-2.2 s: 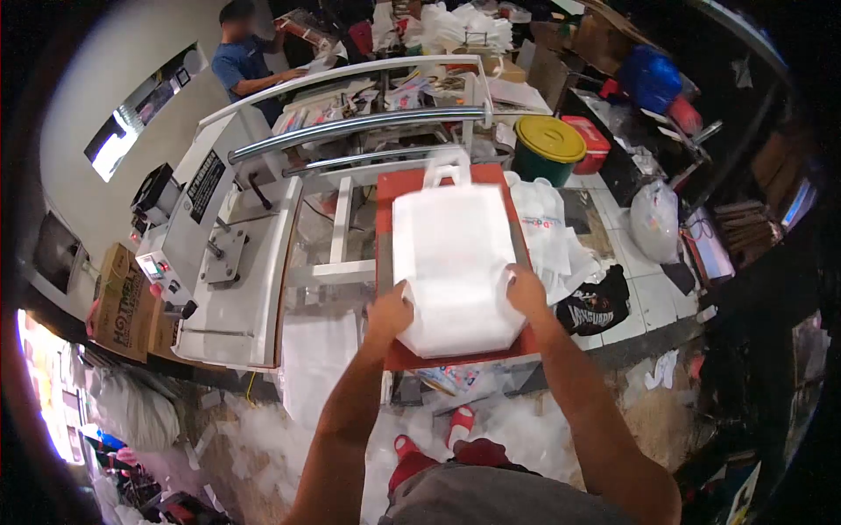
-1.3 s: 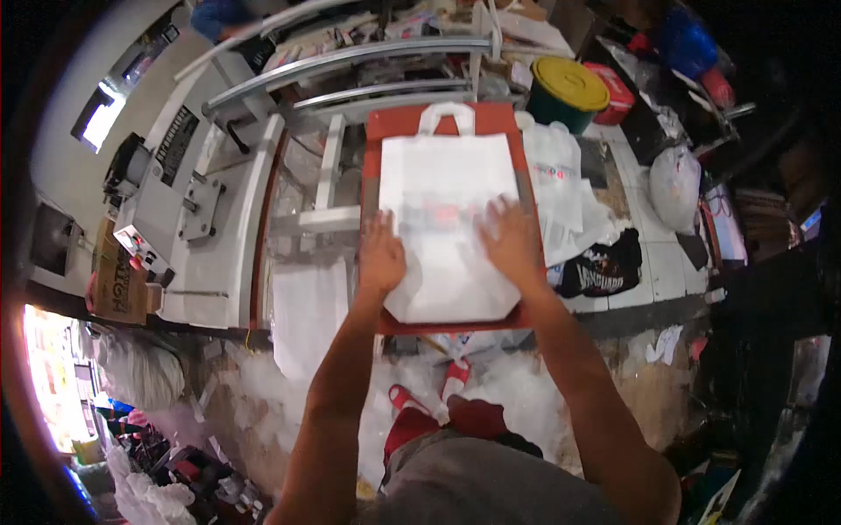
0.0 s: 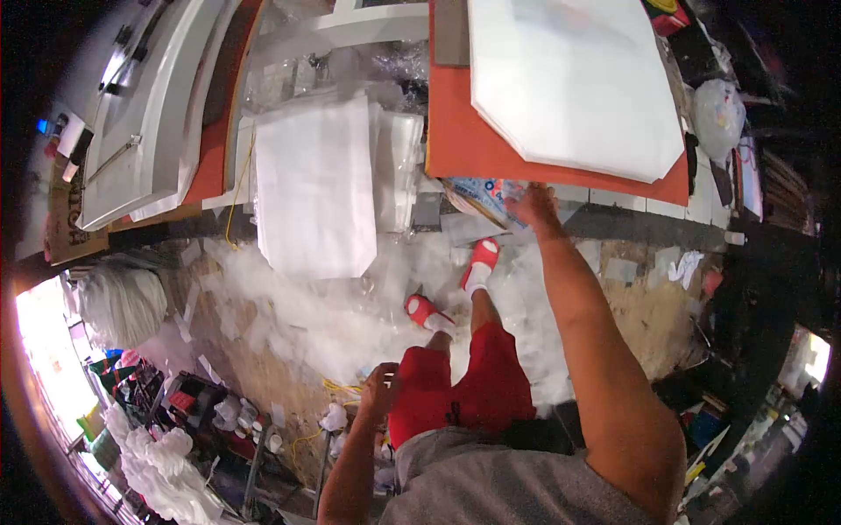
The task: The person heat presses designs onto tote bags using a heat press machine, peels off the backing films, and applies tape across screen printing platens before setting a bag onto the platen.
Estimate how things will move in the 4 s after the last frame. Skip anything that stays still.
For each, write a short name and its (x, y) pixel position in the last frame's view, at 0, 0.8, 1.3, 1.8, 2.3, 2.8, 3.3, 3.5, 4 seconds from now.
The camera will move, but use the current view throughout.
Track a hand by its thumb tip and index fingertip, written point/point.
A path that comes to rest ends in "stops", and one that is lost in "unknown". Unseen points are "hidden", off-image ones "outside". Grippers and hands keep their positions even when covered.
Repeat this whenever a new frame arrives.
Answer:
printed transfer film: (497, 199) (590, 259) (562, 28) (567, 20) stops
white heat press head: (138, 92) (138, 92) (138, 92) (138, 92) (138, 92) (138, 92) (138, 92) (138, 92) (144, 32)
left hand: (398, 372)/(395, 365) (564, 269)/(563, 222) outside (539, 14)/outside (532, 32)/(526, 4) (535, 30)/(533, 6) (335, 2)/outside (93, 118)/(79, 127) (107, 113)/(92, 128)
right hand: (507, 202)/(526, 173) (673, 202)/(671, 196) (674, 58)/(683, 40) (637, 67)/(648, 38) (641, 67)/(651, 41) (640, 67)/(653, 42) (711, 125)/(718, 114) (706, 208)/(704, 214) (703, 241)/(708, 234)

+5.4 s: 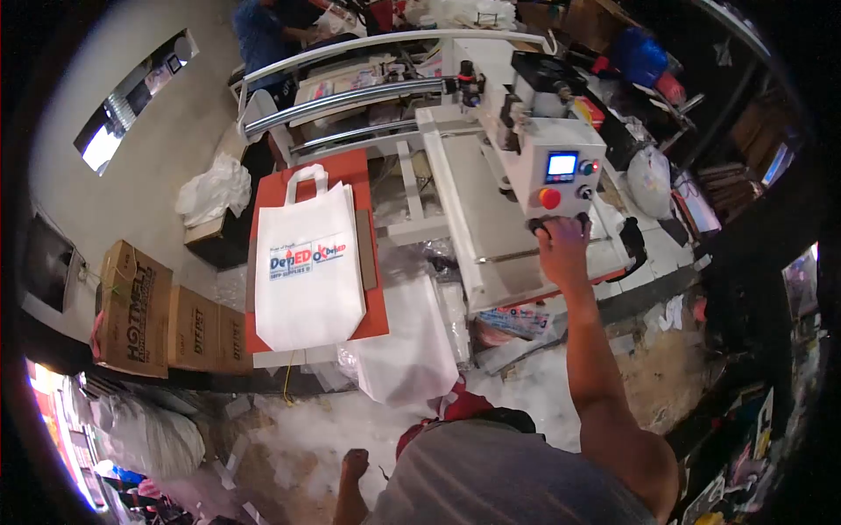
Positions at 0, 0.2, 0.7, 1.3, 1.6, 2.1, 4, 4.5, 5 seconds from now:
white heat press head: (532, 171) (547, 172) (546, 185) stops
printed transfer film: (307, 257) (307, 257) (307, 257) (301, 262) (210, 298) (378, 417) hidden hidden hidden
white tote bag: (401, 344) (401, 344) (401, 344) (401, 344) (401, 344) (401, 344) (416, 345) (413, 347) (413, 393)
left hand: (364, 449)/(364, 450) (351, 415)/(349, 415) (308, 301)/(305, 296) (266, 248)/(266, 247) (196, 329)/(198, 337) (352, 425)/(353, 425) (236, 352)/(236, 356) (305, 483)/(304, 484) (358, 390)/(356, 374)
right hand: (539, 229)/(544, 223) (561, 230)/(565, 220) (379, 287)/(387, 270) (354, 285)/(373, 261) (419, 294)/(433, 285) (452, 345)/(464, 340) (449, 360)/(461, 359) (443, 345)/(452, 341) (471, 371)/(487, 351)

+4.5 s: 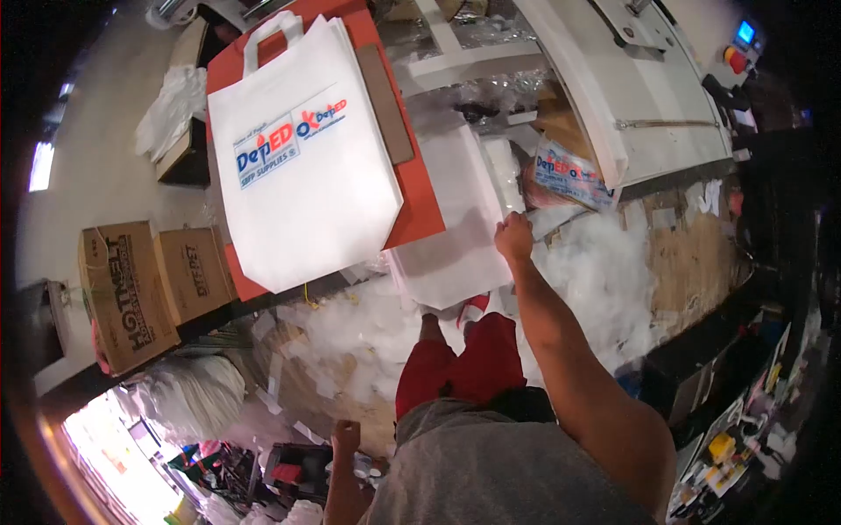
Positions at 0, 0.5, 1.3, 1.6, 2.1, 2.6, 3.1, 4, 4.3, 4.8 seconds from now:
white tote bag: (457, 226) (483, 337) (278, 158) (276, 159) (287, 155) (282, 159) (292, 160) (297, 155) stops
left hand: (354, 419)/(353, 420) (410, 330)/(399, 299) (221, 215)/(220, 196) (230, 224)/(221, 199) (242, 173)/(225, 145) (237, 250)/(229, 246) (239, 253)/(232, 247) (328, 376)/(326, 371) (408, 374)/(402, 370) (438, 340)/(433, 328)
right hand: (498, 221)/(509, 215) (580, 287)/(593, 251) (352, 120)/(346, 108) (355, 137)/(347, 121) (309, 129)/(315, 89) (380, 177)/(395, 161) (382, 186)/(394, 170) (584, 194)/(588, 188) (583, 155)/(587, 154) (573, 189)/(575, 190)

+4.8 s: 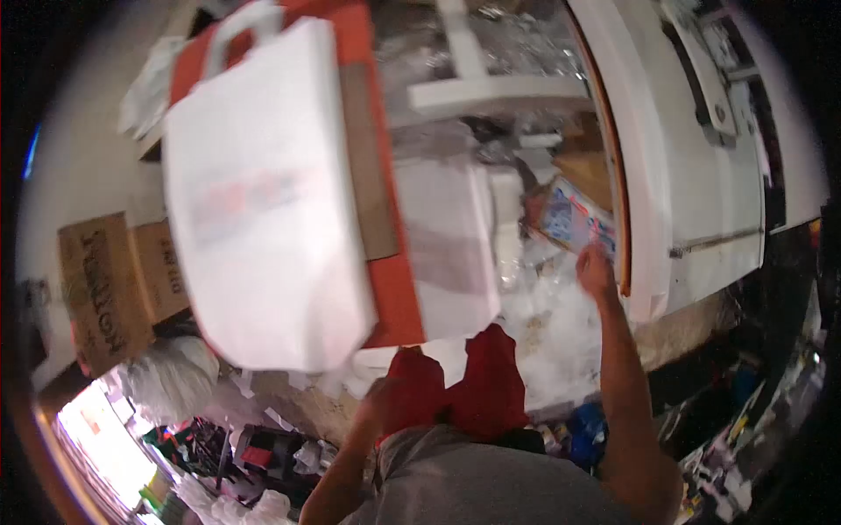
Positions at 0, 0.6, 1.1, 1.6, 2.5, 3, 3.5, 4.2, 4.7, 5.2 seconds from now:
white heat press head: (703, 118) (703, 118) (703, 118) (703, 118) (703, 118) (726, 71) (694, 59) (291, 49) (167, 144) (179, 140)
printed transfer film: (581, 220) (240, 343) (179, 244) (157, 266) (112, 349) (112, 349) (112, 349) (112, 349) hidden hidden
left hand: (409, 397)/(406, 382) (198, 315)/(192, 300) (168, 223)/(164, 210) (196, 282)/(180, 256) (166, 295)/(150, 278) (263, 363)/(264, 361) (296, 374)/(296, 372) (363, 397)/(364, 393) (426, 435)/(428, 433) (445, 444)/(447, 443)
right hand: (580, 253)/(581, 252) (361, 270)/(374, 248) (276, 259)/(267, 218) (278, 261)/(272, 219) (316, 297)/(309, 252) (774, 213)/(781, 227) (750, 229)/(766, 233) (272, 455)/(264, 430) (201, 439)/(145, 419) (551, 410)/(546, 402)

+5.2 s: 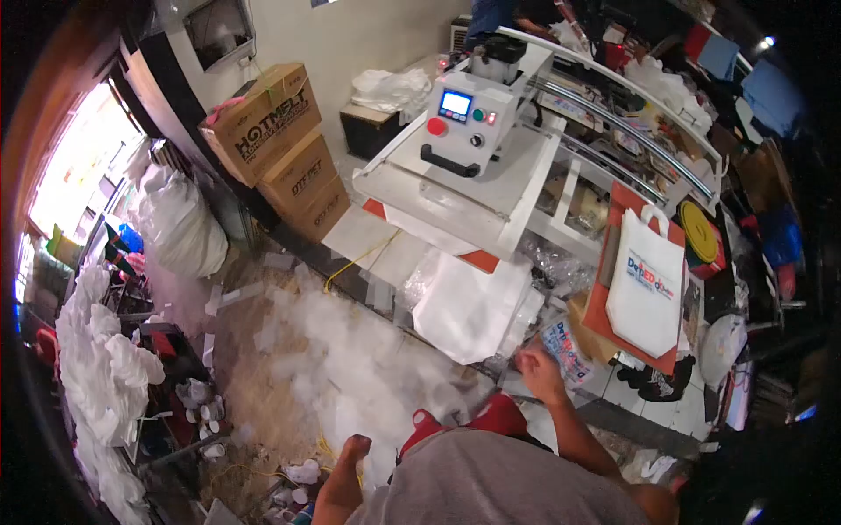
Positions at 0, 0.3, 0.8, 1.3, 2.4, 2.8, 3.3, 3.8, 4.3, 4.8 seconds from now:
left hand: (369, 440)/(368, 443) (423, 389)/(420, 390) (661, 310)/(662, 304) (675, 300)/(674, 295) (516, 411)/(512, 408) (422, 403)/(419, 407) (431, 445)/(429, 448) (507, 523)/(502, 524) outside (668, 390)/(671, 383)
right hand: (525, 355)/(525, 347) (630, 347)/(630, 346) (675, 325)/(679, 319) (675, 326)/(679, 318) (666, 324)/(669, 317) (667, 323)/(678, 327) (669, 337)/(665, 329) (673, 336)/(675, 327) (651, 466)/(653, 468) (634, 412)/(632, 414)

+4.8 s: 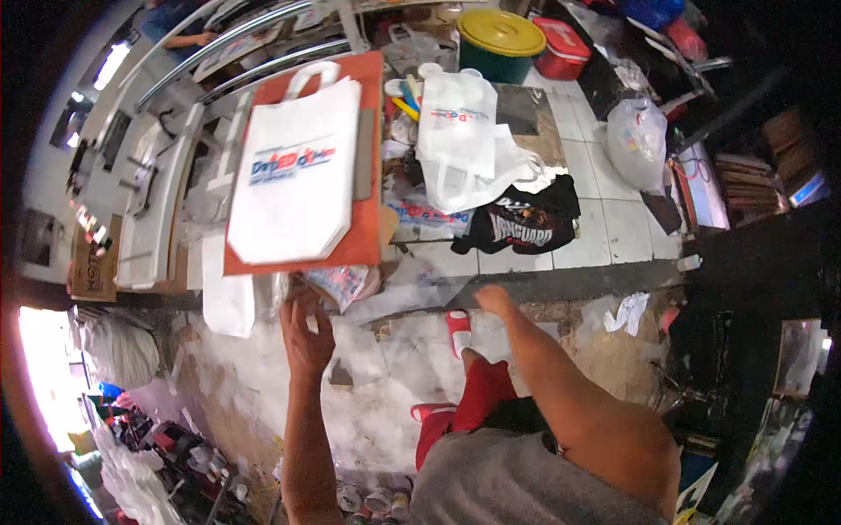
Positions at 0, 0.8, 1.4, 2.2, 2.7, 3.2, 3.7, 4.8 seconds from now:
strip of clear tape: hidden (466, 151) (460, 149) (429, 312) (424, 463) outside outside outside
left hand: (316, 312)/(314, 298) (368, 211)/(365, 206) (367, 216)/(364, 209) (417, 299)/(416, 281) outside outside outside outside
right hand: (474, 295)/(479, 297) (475, 167)/(482, 154) (458, 158)/(470, 147) (425, 386)/(428, 385) (427, 474)/(426, 463) outside outside outside

